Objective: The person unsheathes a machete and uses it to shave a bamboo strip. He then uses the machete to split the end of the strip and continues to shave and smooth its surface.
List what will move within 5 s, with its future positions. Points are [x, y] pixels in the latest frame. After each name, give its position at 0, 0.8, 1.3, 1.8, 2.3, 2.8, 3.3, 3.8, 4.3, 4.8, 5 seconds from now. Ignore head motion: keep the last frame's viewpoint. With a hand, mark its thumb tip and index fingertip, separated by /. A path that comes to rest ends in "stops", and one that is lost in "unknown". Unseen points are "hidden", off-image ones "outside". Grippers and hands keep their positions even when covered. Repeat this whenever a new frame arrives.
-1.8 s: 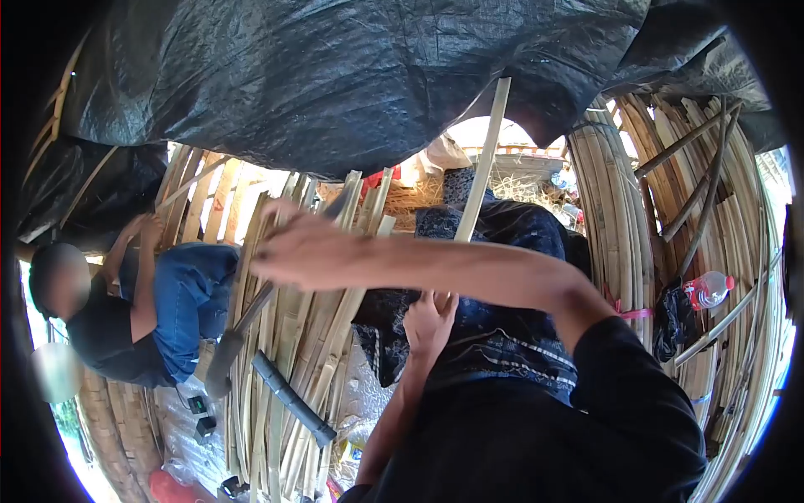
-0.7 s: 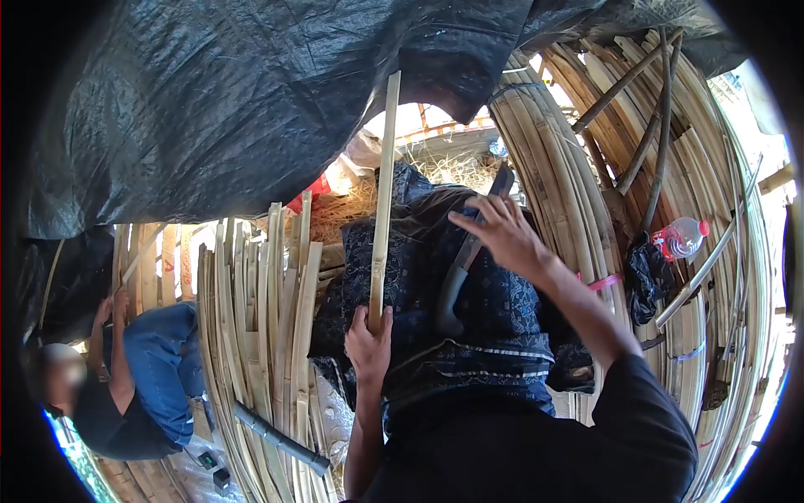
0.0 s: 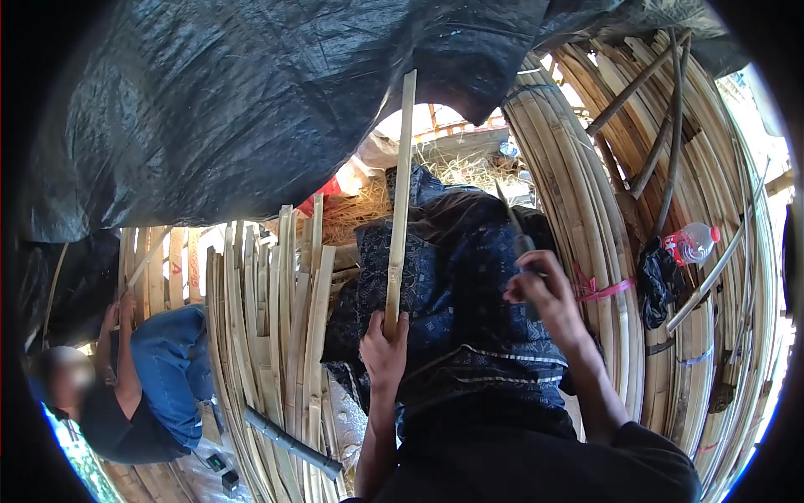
machete: [518, 233] [559, 162] [448, 214] [397, 283] [436, 285] [436, 254] [393, 284] [402, 306] [406, 300] [409, 284] [412, 258]
bamboo strip: [400, 226] [420, 233] [415, 280] [386, 306] [395, 321] [385, 315] [380, 318] [380, 342] [392, 393] [391, 410] [398, 409]
left hand: [404, 315]/[391, 323] [393, 367]/[382, 370] [399, 363]/[385, 367] [389, 371]/[380, 373] [389, 358]/[369, 353] [408, 297]/[390, 290] [388, 304]/[383, 313] [387, 327]/[377, 341] [399, 414]/[390, 417] [393, 468]/[383, 470] [392, 489]/[379, 484]
right hand: [521, 278]/[522, 260] [525, 251]/[525, 246] [481, 273]/[490, 220] [437, 312]/[428, 250] [461, 301]/[481, 280] [468, 281]/[486, 267] [421, 299]/[444, 280] [426, 316]/[449, 293] [429, 310]/[455, 290] [428, 298]/[457, 281] [426, 274]/[459, 267]

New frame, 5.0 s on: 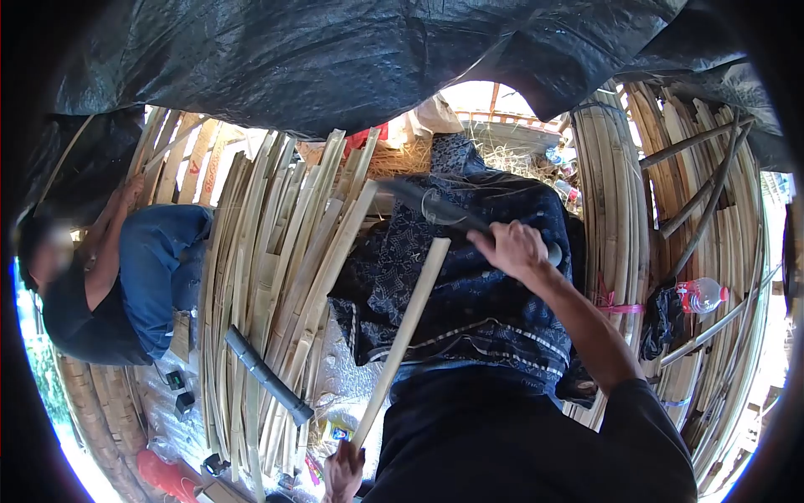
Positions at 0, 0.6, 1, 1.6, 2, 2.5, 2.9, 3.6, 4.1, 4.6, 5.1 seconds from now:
machete: [459, 218] [456, 229] [442, 258] [428, 230] [446, 242] [428, 244] [413, 244] [402, 259] [404, 278] [403, 262] [403, 269]
bamboo strip: [391, 367] [402, 303] [406, 287] [406, 261] [411, 269] [399, 261] [377, 275] [384, 277] [387, 294] [383, 313] [383, 330]
left hand: [362, 451]/[349, 442] [404, 302]/[399, 319] [416, 275]/[402, 278] [418, 253]/[411, 251] [423, 253]/[414, 247] [409, 257]/[399, 253] [389, 262]/[375, 257] [393, 267]/[383, 270] [391, 287]/[381, 290] [387, 312]/[379, 317] [383, 343]/[377, 345]
right hand: [471, 236]/[499, 241] [486, 259]/[511, 252] [463, 278]/[490, 275] [446, 250]/[470, 241] [467, 266]/[489, 246] [451, 266]/[472, 248] [437, 265]/[461, 250] [429, 278]/[448, 259] [431, 291]/[450, 273] [432, 279]/[452, 260] [431, 284]/[452, 266]

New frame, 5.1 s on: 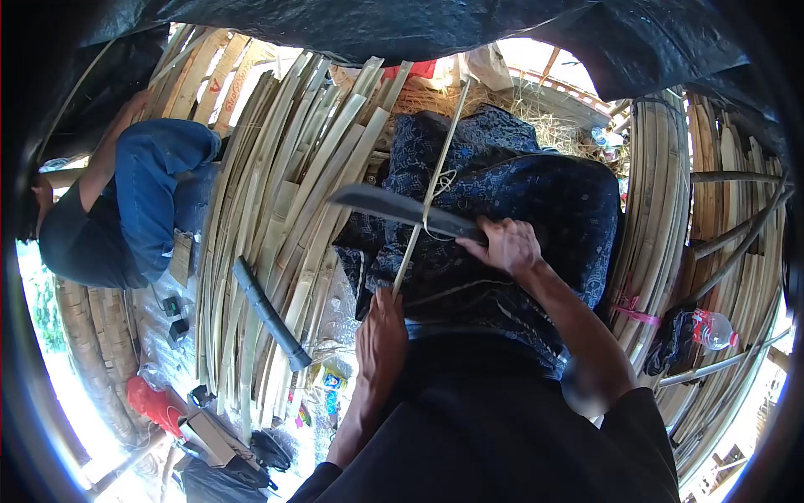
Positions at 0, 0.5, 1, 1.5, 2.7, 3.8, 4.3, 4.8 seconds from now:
machete: [431, 219] [451, 155] [520, 104] [447, 170] [410, 222] [459, 164] [465, 157] [525, 93]
bamboo strip: [398, 283] [392, 301] [394, 275] [398, 231] [397, 237] [400, 270] [398, 264] [392, 253]
left hand: [396, 297]/[389, 298] [376, 363]/[370, 365] [375, 363]/[367, 366] [409, 228]/[397, 233] [404, 234]/[398, 231] [394, 309]/[391, 307] [386, 318]/[387, 322] [379, 327]/[375, 333]
right hand: [459, 241]/[484, 226] [475, 180]/[501, 182] [523, 104]/[536, 142] [469, 200]/[495, 196] [436, 242]/[459, 220] [476, 188]/[502, 187] [481, 178]/[509, 178] [531, 106]/[554, 142]

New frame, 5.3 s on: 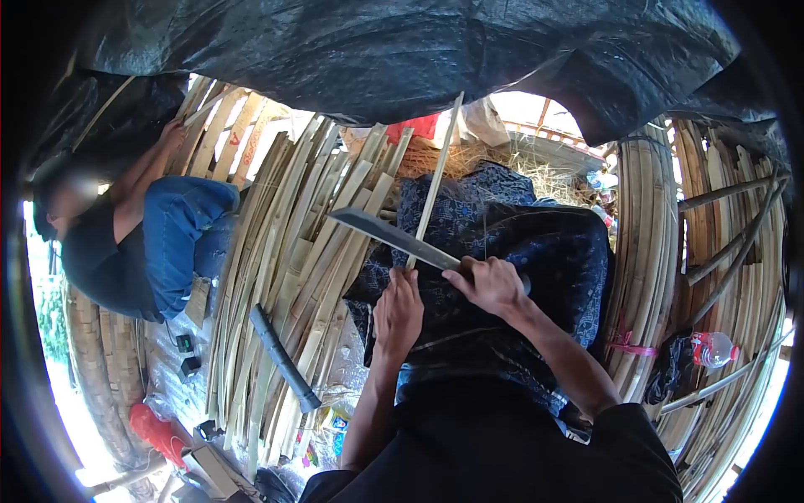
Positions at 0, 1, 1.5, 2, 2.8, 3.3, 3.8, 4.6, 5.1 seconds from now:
machete: [425, 253] [417, 271] [428, 273] [440, 239] [465, 183] [421, 259] [421, 272] [447, 212] [496, 153]
bamboo strip: [407, 279] [408, 287] [408, 290] [405, 302] [403, 294] [404, 284] [403, 289] [397, 332] [377, 332]
left hand: [412, 273]/[405, 276] [414, 289]/[403, 292] [413, 294]/[402, 296] [402, 331]/[395, 328] [407, 303]/[396, 301] [418, 268]/[403, 265] [416, 279]/[402, 277] [377, 402]/[366, 397] [359, 408]/[357, 405]
right hand: [446, 275]/[467, 266] [440, 287]/[464, 274] [451, 290]/[471, 270] [458, 259]/[483, 249] [487, 213]/[499, 224] [443, 282]/[465, 268] [445, 289]/[465, 272] [464, 235]/[488, 232] [499, 178]/[516, 197]

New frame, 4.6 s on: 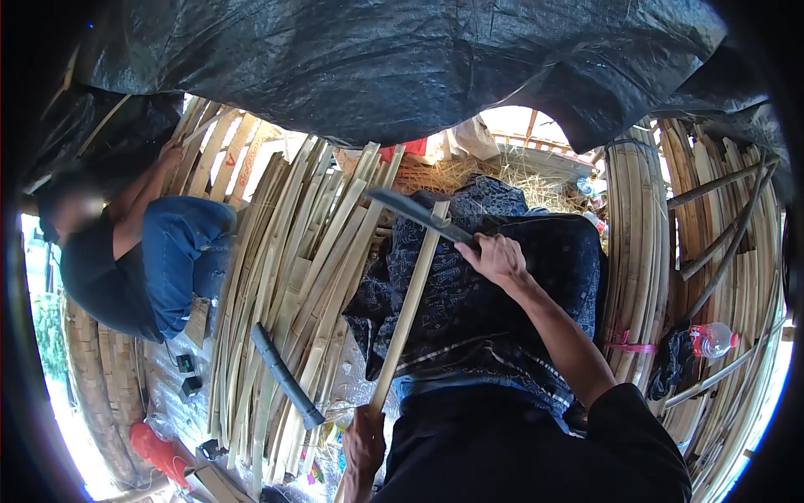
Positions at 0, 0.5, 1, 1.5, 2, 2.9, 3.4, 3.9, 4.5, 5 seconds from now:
machete: [441, 226] [486, 166] [491, 184] [410, 270] [414, 272] [415, 293] [426, 275] [422, 288] [434, 259] [444, 244]
bamboo strip: [397, 346] [377, 346] [410, 316] [402, 290] [399, 304] [407, 306] [404, 329] [404, 322] [410, 321] [405, 326]
left hand: [381, 415]/[370, 410] [363, 421]/[361, 419] [418, 323]/[401, 317] [401, 306]/[394, 308] [401, 322]/[389, 297] [409, 312]/[401, 300] [401, 348]/[394, 343] [402, 345]/[395, 343] [409, 345]/[400, 339] [401, 368]/[392, 363]
right hand: [459, 247]/[482, 243] [490, 190]/[507, 207] [510, 232]/[516, 227] [435, 293]/[455, 278] [438, 292]/[459, 278] [439, 306]/[458, 288] [450, 293]/[471, 280] [446, 300]/[465, 283] [457, 284]/[480, 272] [462, 264]/[484, 251]

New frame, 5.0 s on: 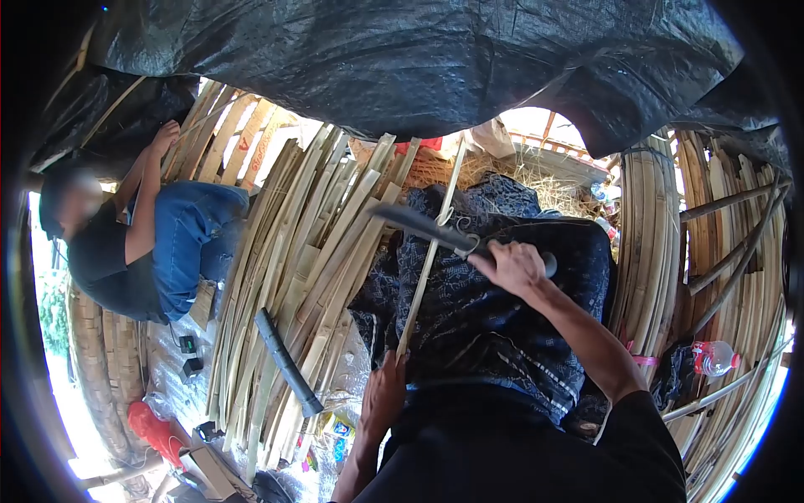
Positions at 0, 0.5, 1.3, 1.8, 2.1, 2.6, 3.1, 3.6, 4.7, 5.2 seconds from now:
machete: [455, 240] [444, 257] [471, 214] [485, 213] [544, 166] [525, 188] [424, 279] [434, 289] [435, 290] [453, 249]
bamboo strip: [411, 321] [407, 323] [411, 314] [415, 316] [413, 319] [411, 316] [414, 294] [420, 294] [424, 293] [420, 303]
left hand: [403, 362]/[395, 357] [393, 388]/[389, 386] [387, 401]/[384, 403] [389, 404]/[386, 407] [382, 408]/[379, 409] [397, 356]/[396, 371] [428, 304]/[409, 305] [426, 306]/[412, 296] [425, 305]/[414, 301] [425, 311]/[419, 315]
right hand: [472, 262]/[495, 250] [462, 277]/[486, 260] [485, 237]/[511, 228] [503, 232]/[523, 223] [538, 180]/[561, 198] [539, 215]/[549, 244] [441, 297]/[465, 284] [450, 308]/[476, 297] [455, 308]/[479, 292] [471, 269]/[495, 261]

